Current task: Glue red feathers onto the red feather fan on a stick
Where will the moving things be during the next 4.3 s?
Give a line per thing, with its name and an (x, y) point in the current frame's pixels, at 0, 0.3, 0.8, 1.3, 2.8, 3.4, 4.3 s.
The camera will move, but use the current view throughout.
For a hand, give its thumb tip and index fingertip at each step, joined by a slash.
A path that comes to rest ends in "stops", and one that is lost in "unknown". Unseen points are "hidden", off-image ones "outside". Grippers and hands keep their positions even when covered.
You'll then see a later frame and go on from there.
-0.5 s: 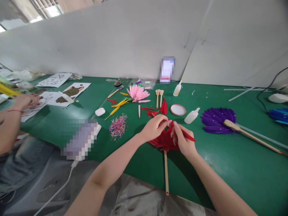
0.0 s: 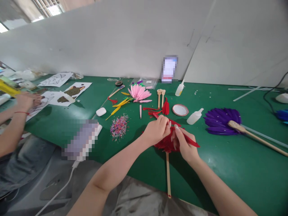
red feather: (187, 139) (186, 140) (189, 138) (189, 138) (188, 128) (185, 130) (186, 127)
left hand: (168, 125)/(167, 125) (165, 126)/(166, 126) (169, 124)/(167, 125) (171, 125)/(171, 128) (170, 129)/(177, 128) stops
right hand: (176, 127)/(176, 141) (175, 128)/(175, 143) (179, 127)/(177, 140) (180, 126)/(178, 140) (179, 124)/(180, 137) stops

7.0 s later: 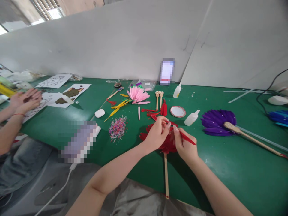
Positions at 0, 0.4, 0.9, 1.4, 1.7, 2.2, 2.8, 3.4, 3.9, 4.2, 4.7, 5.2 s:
red feather: (184, 136) (178, 136) (172, 139) (172, 139) (173, 140) (176, 143) (181, 145) (180, 144) (188, 135) (188, 130) (193, 132) (184, 133)
left hand: (170, 124)/(168, 122) (169, 122)/(169, 127) (165, 122)/(166, 128) (165, 123)/(166, 126) (167, 123)/(165, 126) (164, 124)/(164, 129) (164, 123)/(165, 129) (165, 125)/(164, 131) (166, 124)/(164, 131) (162, 118)/(159, 126) (146, 106)/(144, 115) (127, 125)/(123, 133)
right hand: (175, 130)/(171, 135) (172, 131)/(168, 128) (169, 133)/(166, 127) (168, 135)/(166, 136) (169, 135)/(166, 134) (170, 134)/(169, 142) (173, 134)/(172, 143) (171, 134)/(172, 144) (178, 126)/(178, 142) (186, 123)/(185, 136) (184, 123)/(181, 135) (173, 127)/(173, 139)

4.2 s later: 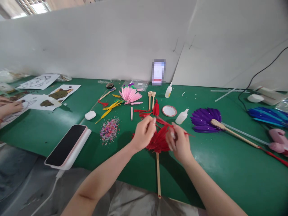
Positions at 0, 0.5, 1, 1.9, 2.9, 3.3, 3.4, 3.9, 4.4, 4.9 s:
red feather: (177, 129) (182, 131) (174, 132) (165, 132) (167, 132) (165, 136) (165, 136) (169, 126) (157, 118) (156, 123)
left hand: (152, 119)/(149, 127) (137, 107)/(135, 116) (118, 127)/(114, 135) (150, 130)/(148, 132) (149, 128)/(148, 131) (144, 126)/(146, 132) (144, 126)/(146, 131) (157, 138)/(153, 142) (159, 132)/(151, 134) (163, 133)/(158, 131)
right hand: (175, 122)/(175, 136) (173, 123)/(171, 134) (164, 127)/(164, 139) (158, 131)/(158, 140) (160, 131)/(159, 141) (159, 135)/(159, 145) (159, 133)/(159, 144) (165, 122)/(163, 128) (152, 123)/(155, 122) (161, 123)/(163, 122)

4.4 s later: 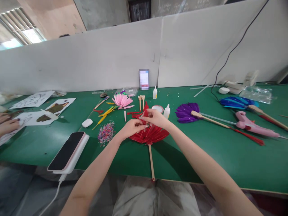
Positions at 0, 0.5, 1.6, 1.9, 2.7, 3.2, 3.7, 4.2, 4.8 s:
red feather: (145, 115) (145, 119) (157, 132) (154, 132) (156, 132) stops
left hand: (148, 126)/(142, 130) (151, 126)/(148, 127) (156, 139)/(152, 138) (151, 127)/(149, 129) (145, 118)/(145, 122) (152, 132)/(151, 119) (153, 139)/(153, 122) (153, 141)/(153, 122) (153, 141)/(153, 123)
right hand: (140, 119)/(144, 118) (148, 118)/(150, 118) (157, 137)/(159, 126) (158, 125)/(158, 127) (159, 125)/(159, 126) (158, 126)/(159, 124) (162, 123)/(162, 123) (160, 126)/(159, 123) (160, 127)/(159, 124)

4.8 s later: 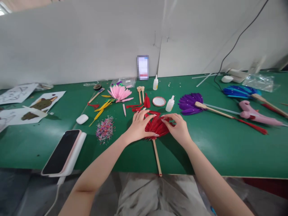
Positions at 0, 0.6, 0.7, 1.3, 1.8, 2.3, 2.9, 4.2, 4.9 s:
left hand: (157, 136)/(155, 116) (122, 127)/(115, 117) (103, 134)/(94, 127) (98, 145)/(90, 139) (96, 145)/(89, 142) (96, 145)/(89, 142) (97, 145)/(91, 142) (129, 114)/(128, 112) (137, 110)/(136, 110)
right hand: (164, 120)/(163, 118) (166, 119)/(166, 115) (167, 119)/(167, 114) (168, 120)/(168, 115) (168, 120)/(168, 115) (168, 120)/(168, 116) (168, 120)/(168, 116) (160, 112)/(158, 108) (166, 111)/(164, 107)

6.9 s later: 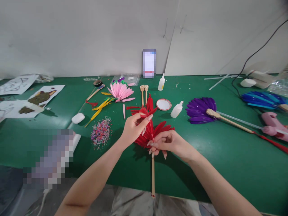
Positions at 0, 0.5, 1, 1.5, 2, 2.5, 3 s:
red feather: (148, 119) (148, 119) (148, 120) (146, 119) (134, 110) (133, 111) (150, 116)
left hand: (152, 118)/(149, 123) (152, 117)/(149, 123) (152, 118)/(149, 123) (150, 115)/(147, 120) (134, 105)/(134, 110) (134, 106)/(132, 112) (155, 122)/(148, 124)
right hand: (152, 145)/(152, 146) (153, 151)/(150, 148) (152, 146)/(147, 149) (152, 153)/(145, 145) (148, 154)/(147, 158) (81, 145)/(94, 141) (165, 171)/(158, 167)

